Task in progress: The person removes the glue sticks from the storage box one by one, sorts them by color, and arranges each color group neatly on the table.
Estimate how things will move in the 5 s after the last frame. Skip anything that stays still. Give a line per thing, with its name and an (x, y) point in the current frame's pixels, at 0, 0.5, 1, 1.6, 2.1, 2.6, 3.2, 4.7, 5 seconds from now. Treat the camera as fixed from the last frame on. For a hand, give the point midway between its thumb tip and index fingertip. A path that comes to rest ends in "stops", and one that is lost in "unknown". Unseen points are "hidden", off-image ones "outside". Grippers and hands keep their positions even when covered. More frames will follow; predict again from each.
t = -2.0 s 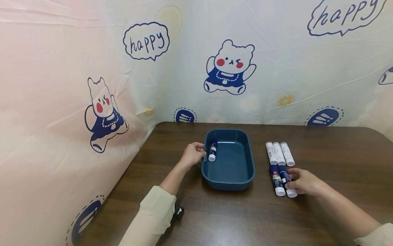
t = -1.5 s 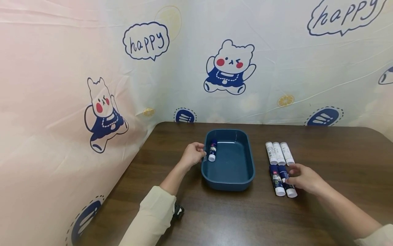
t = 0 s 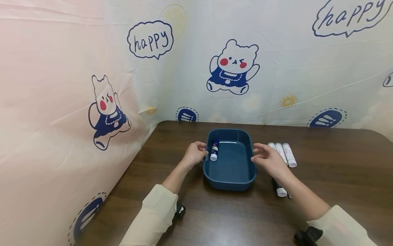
right hand: (249, 151) (233, 149) (222, 148) (213, 145) (210, 143) (207, 146) (208, 152) stops

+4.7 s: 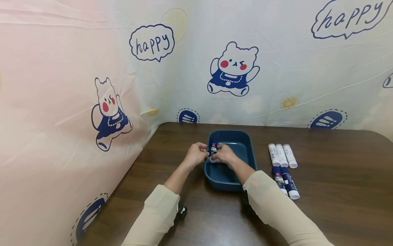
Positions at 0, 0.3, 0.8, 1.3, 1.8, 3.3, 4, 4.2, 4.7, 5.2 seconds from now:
blue glue stick with white base: (214, 151) (213, 151) (214, 147) (213, 144) (213, 141) (223, 141) (232, 147) (237, 148) (249, 151) (261, 156)
right hand: (208, 152) (209, 151) (209, 147) (209, 144) (209, 141) (218, 142) (230, 149) (234, 150) (247, 154) (259, 158)

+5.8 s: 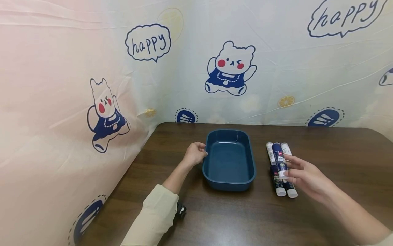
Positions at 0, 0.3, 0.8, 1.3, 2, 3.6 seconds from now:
blue glue stick with white base: (280, 161) (290, 164) (298, 169) (300, 176) (298, 181) hidden
right hand: (279, 164) (289, 167) (296, 172) (300, 179) (298, 184) unknown

